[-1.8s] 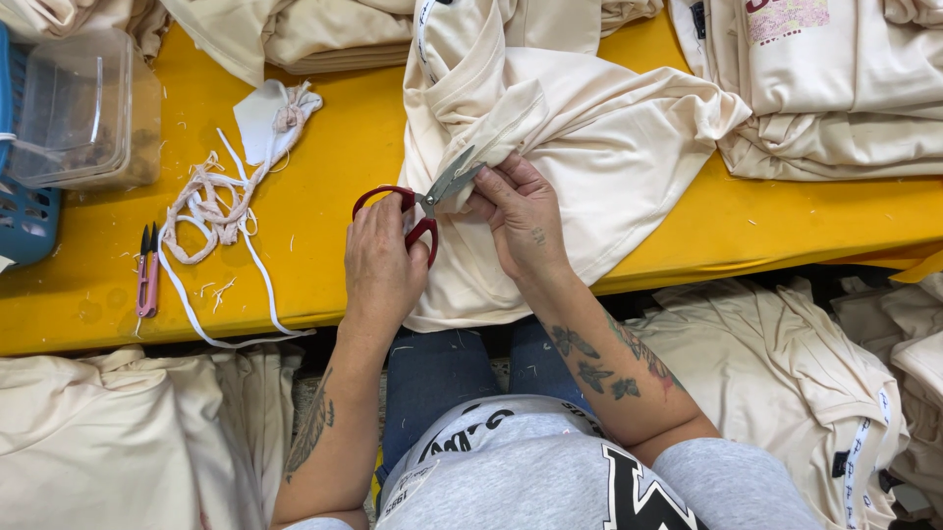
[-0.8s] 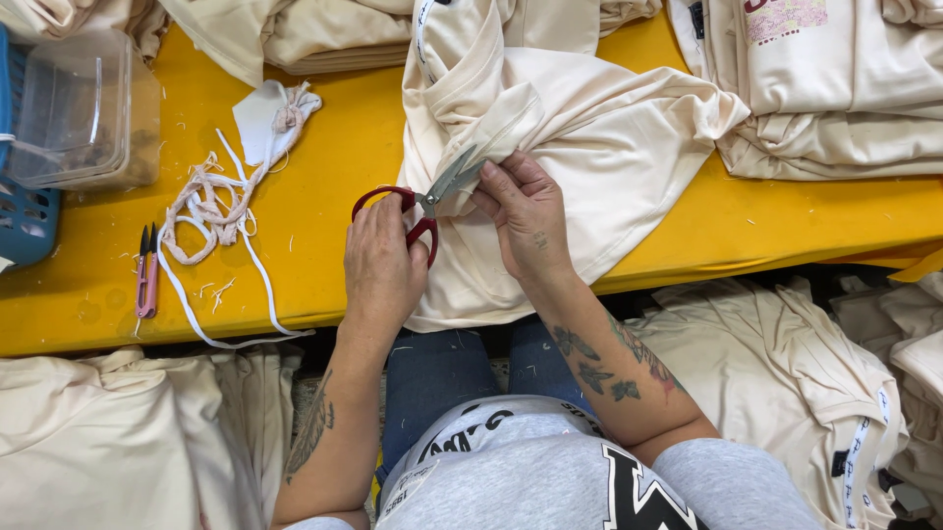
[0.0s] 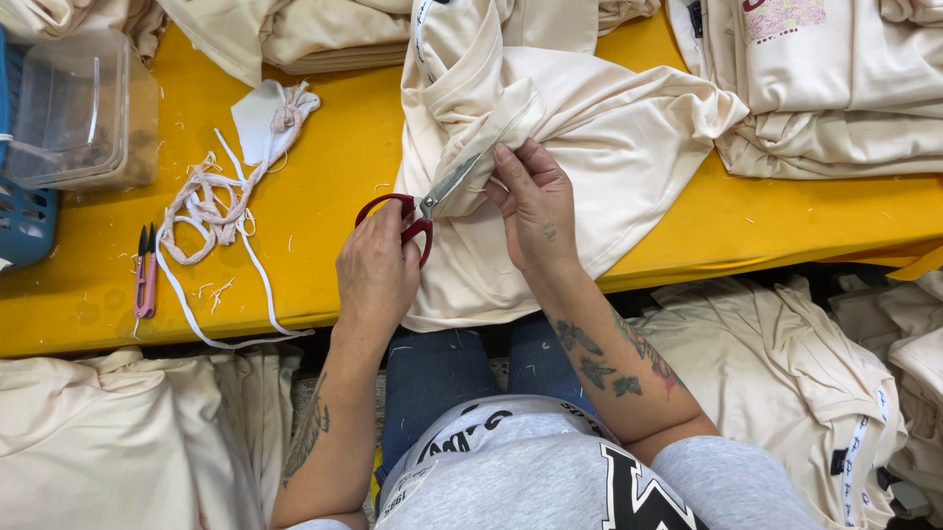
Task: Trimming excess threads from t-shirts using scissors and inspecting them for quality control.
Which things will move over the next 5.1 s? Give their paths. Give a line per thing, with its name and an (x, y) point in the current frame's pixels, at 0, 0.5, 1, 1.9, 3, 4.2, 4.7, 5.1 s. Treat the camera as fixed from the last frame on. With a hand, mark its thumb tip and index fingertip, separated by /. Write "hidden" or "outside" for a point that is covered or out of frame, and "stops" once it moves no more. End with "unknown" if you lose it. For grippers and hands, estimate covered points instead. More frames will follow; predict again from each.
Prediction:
cream t-shirt: (545, 169) (546, 169) (544, 167) (541, 169) (525, 168) (521, 164) (476, 178) (472, 178)
red-handled scissors: (418, 211) (412, 207) (413, 206) (414, 210) (378, 182) (315, 154) (269, 175) (257, 208)
left hand: (406, 244)/(402, 206) (406, 244)/(395, 199) (409, 241)/(399, 198) (411, 242)/(400, 200) (410, 192)/(391, 181) (361, 179)/(339, 166) (286, 187)/(259, 167) (343, 188)/(341, 157)
right hand: (498, 149)/(498, 132) (480, 164)/(481, 141) (461, 177)/(466, 154) (471, 169)/(476, 146) (514, 270)/(516, 283) outside (447, 201)/(440, 124) (533, 228)/(528, 220)

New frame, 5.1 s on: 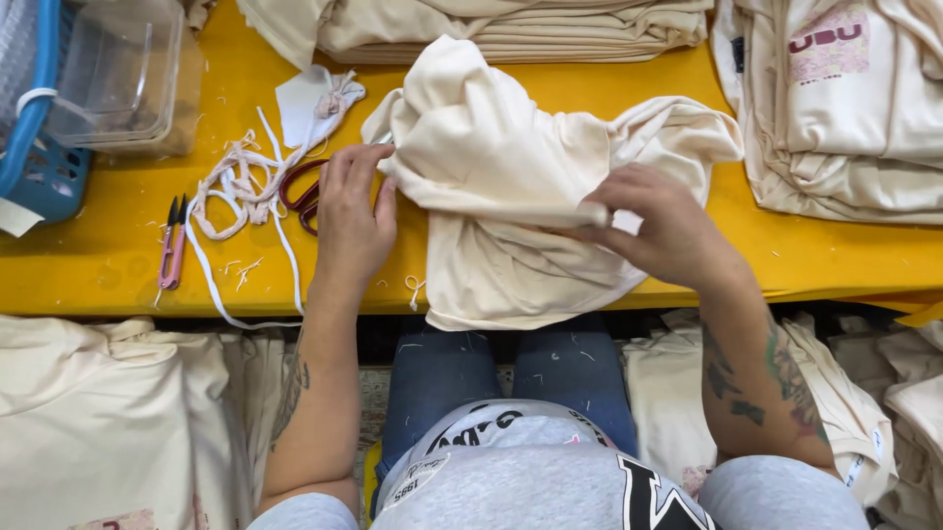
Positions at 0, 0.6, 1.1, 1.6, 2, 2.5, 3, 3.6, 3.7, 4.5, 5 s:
red-handled scissors: (312, 188) (312, 188) (312, 188) (312, 188) (312, 188) (312, 188) (368, 195) (382, 190) (472, 197) (523, 195) (520, 195)
left hand: (390, 180)/(394, 149) (463, 234)/(439, 211) (436, 204)/(436, 186) (414, 133)/(410, 118) (484, 167)/(466, 142) (494, 207)/(495, 200) (348, 199)/(341, 172) (389, 211)/(373, 183) (424, 229)/(433, 183) (448, 229)/(465, 193) (453, 214)/(465, 183)
right hand: (579, 239)/(575, 230) (556, 182)/(570, 140) (573, 144)/(566, 132) (597, 137)/(594, 89) (557, 133)/(566, 85) (693, 100)/(698, 73) (597, 198)/(606, 168) (579, 175)/(606, 152) stops

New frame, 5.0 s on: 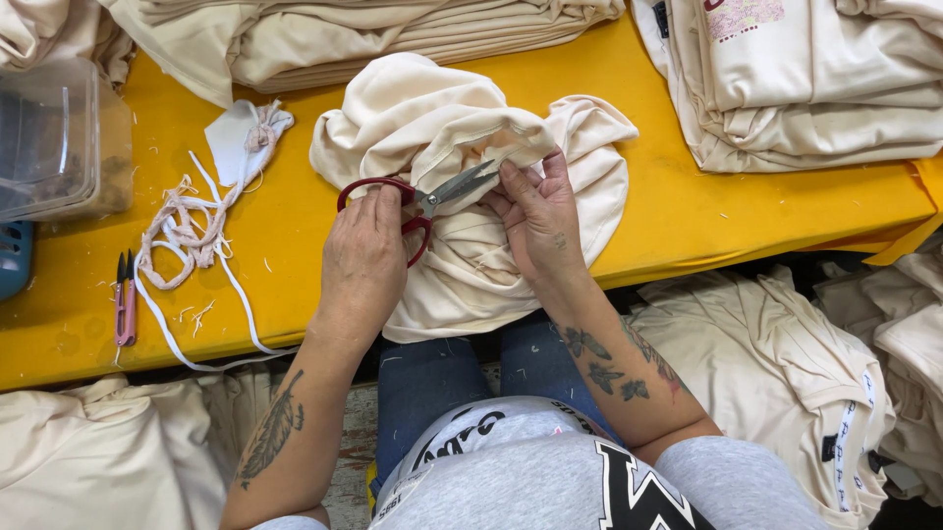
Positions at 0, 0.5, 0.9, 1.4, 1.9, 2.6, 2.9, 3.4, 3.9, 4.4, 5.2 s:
cream t-shirt: (464, 191) (465, 190) (464, 191) (464, 193) (467, 191) (461, 192) (522, 219) (495, 241) stops
red-handled scissors: (414, 206) (416, 207) (420, 210) (333, 207) (247, 231) stops
left hand: (389, 228)/(393, 196) (392, 246)/(399, 201) (393, 244)/(405, 207) (325, 242)/(319, 207) (319, 225)/(307, 196) (312, 185)/(323, 170) unknown
right hand: (504, 167)/(528, 138) (505, 167)/(532, 134) (508, 167)/(537, 134) (515, 166)/(532, 140) (573, 142)/(565, 122) (591, 157)/(581, 143) (775, 54)/(765, 5) (682, 99)/(688, 94) (451, 105)/(453, 102) (462, 111)/(450, 119) (470, 136)/(453, 131)

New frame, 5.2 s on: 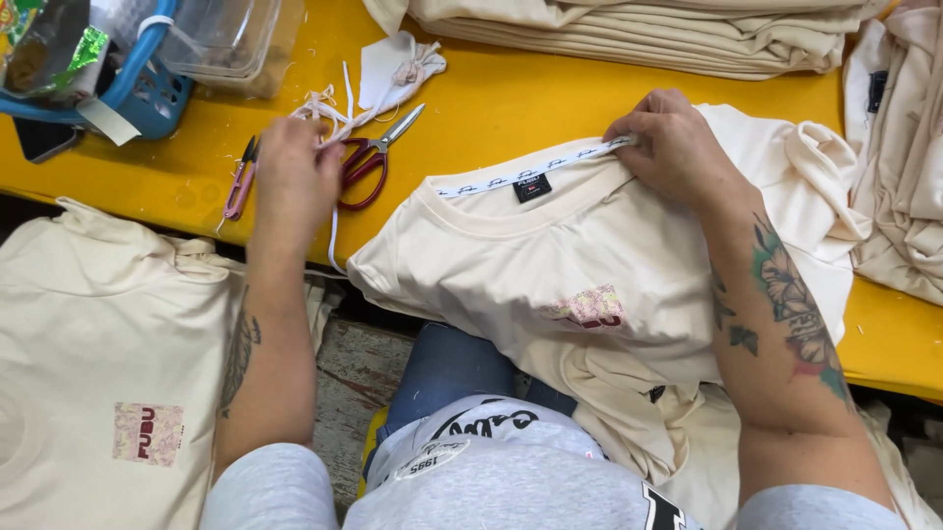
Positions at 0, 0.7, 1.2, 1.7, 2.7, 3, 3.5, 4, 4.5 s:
cream t-shirt: (597, 265) (617, 261) (615, 264) (619, 264) stops
pink thread snips: (242, 180) (243, 97) (608, 159) (586, 139) (597, 149) stops
left hand: (328, 148)/(320, 131) (249, 105)/(249, 92) (611, 160)/(619, 145) (606, 151)/(622, 109) (594, 153)/(622, 130) (593, 152)/(623, 130) (598, 154)/(627, 133) stops
right hand: (620, 151)/(604, 139) (604, 155)/(605, 139) (603, 162)/(609, 147) (605, 160)/(609, 146) stops

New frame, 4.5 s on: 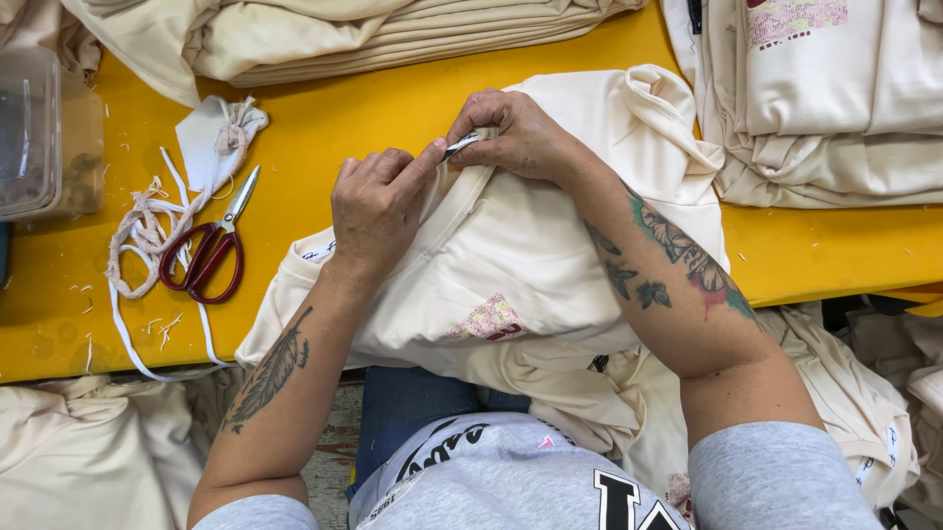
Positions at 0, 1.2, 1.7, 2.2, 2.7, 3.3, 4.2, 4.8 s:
cream t-shirt: (498, 261) (499, 260) (497, 261) (498, 260) (501, 258) (494, 267) (499, 241) (501, 227)
pink thread snips: (435, 158) (456, 165) (451, 160) (438, 153) (365, 135) (321, 194) stops
left hand: (432, 166)/(442, 142) (453, 161)/(457, 142) (457, 166)/(447, 149) (445, 159)/(442, 145) (362, 144)/(356, 133) outside outside outside
right hand: (447, 164)/(447, 146) (444, 167)/(447, 153) (445, 171)/(450, 155) (442, 166)/(451, 154) (441, 168)/(451, 156) (462, 142)/(469, 146) unknown

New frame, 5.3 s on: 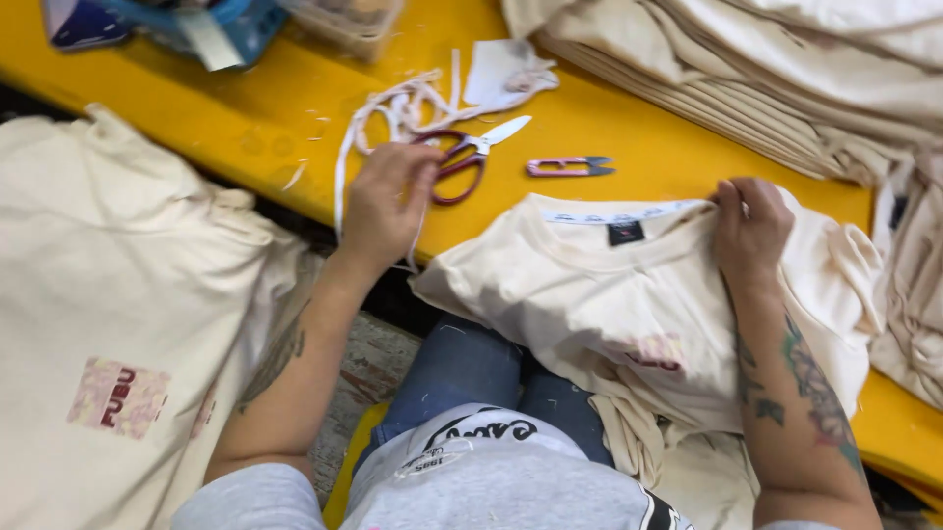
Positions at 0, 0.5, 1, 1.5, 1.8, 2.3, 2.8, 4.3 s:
cream t-shirt: (648, 309) (689, 308) (692, 311) stops
pink thread snips: (569, 166) (603, 139) (691, 194) (690, 182) (683, 196) (682, 197) (680, 202) (664, 194)
left hand: (426, 163)/(429, 153) (586, 162)/(600, 145) (686, 198)/(705, 186) (684, 188)/(701, 177) (673, 197)/(696, 187) (672, 197)/(693, 191) (672, 202)/(693, 196) (663, 205)/(682, 183)
right hand: (727, 179)/(722, 198) (704, 213)/(713, 193) (707, 212)/(719, 188) (709, 211)/(719, 191) (699, 212)/(710, 200) (697, 212)/(709, 201) (697, 212)/(708, 202) (698, 203)/(697, 199)

